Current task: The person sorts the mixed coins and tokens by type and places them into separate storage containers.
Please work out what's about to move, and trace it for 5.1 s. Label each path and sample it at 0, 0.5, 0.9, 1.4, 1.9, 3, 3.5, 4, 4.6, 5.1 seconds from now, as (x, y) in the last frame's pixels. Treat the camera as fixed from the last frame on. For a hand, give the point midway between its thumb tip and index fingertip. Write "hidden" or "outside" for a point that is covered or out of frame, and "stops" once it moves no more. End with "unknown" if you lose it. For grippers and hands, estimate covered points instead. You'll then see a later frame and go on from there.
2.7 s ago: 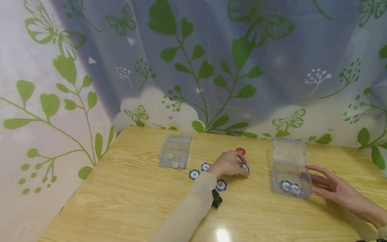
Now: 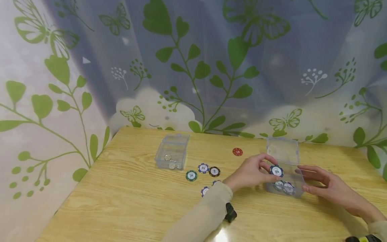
dark blue poker chip: (277, 171) (280, 172) (280, 173) (288, 188) stops
left hand: (274, 170) (278, 170) (278, 171) (277, 171) (268, 163) (238, 150) (238, 149) (235, 152) (236, 153) (235, 149)

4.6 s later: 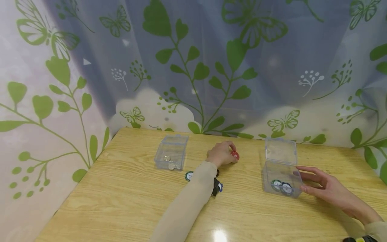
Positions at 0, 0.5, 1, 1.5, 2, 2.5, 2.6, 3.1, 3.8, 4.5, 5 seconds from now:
red poker chip: (235, 155) (233, 151) (236, 148) (240, 149) (247, 154) (256, 158) (259, 159) (268, 164) (275, 169) (277, 172) (271, 179)
left hand: (235, 154) (234, 150) (237, 147) (240, 148) (246, 153) (255, 158) (257, 158) (266, 163) (272, 168) (274, 169) (267, 166)

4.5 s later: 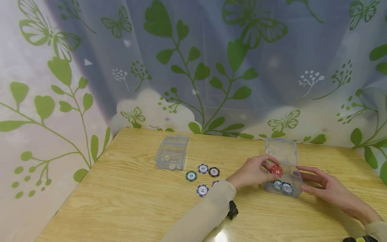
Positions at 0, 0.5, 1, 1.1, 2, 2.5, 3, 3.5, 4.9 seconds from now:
red poker chip: (277, 171) (272, 179) stops
black poker chip: (214, 172) (214, 172) (214, 172) (214, 172) (214, 172) (214, 172) (214, 172) (216, 172) (222, 164)
left hand: (275, 169) (268, 165) (243, 160) (239, 161) (217, 166) (216, 170) (215, 171) (217, 171) (223, 163)

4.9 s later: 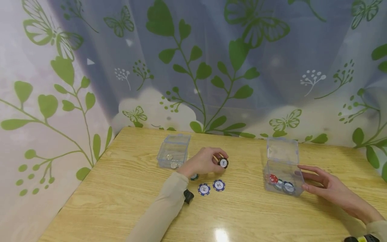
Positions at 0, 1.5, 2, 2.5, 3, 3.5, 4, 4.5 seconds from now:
black poker chip: (223, 163) (253, 163) (261, 165) (272, 170) (278, 173) hidden hidden hidden
left hand: (225, 162) (253, 163) (260, 165) (271, 169) (276, 171) (276, 172) (265, 167) (240, 166)

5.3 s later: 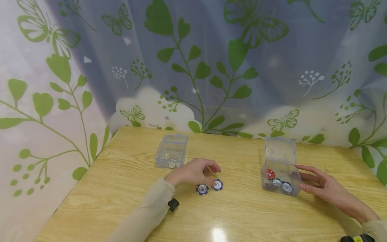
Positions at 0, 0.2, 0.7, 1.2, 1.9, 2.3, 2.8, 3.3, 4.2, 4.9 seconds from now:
purple-blue poker chip: (217, 185) (217, 185) (217, 185) (217, 185) (218, 182) (218, 178) (230, 168) (247, 164) (267, 168) (277, 171)
left hand: (217, 176) (217, 179) (218, 183) (217, 183) (217, 180) (218, 177) (229, 167) (245, 164) (264, 167) (274, 170)

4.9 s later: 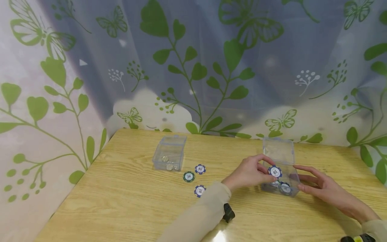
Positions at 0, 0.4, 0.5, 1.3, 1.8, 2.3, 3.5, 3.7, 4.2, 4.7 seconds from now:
left hand: (272, 171) (274, 169) (274, 168) (273, 170) (272, 171) (264, 169) (223, 166) (215, 164) (202, 167) (198, 169)

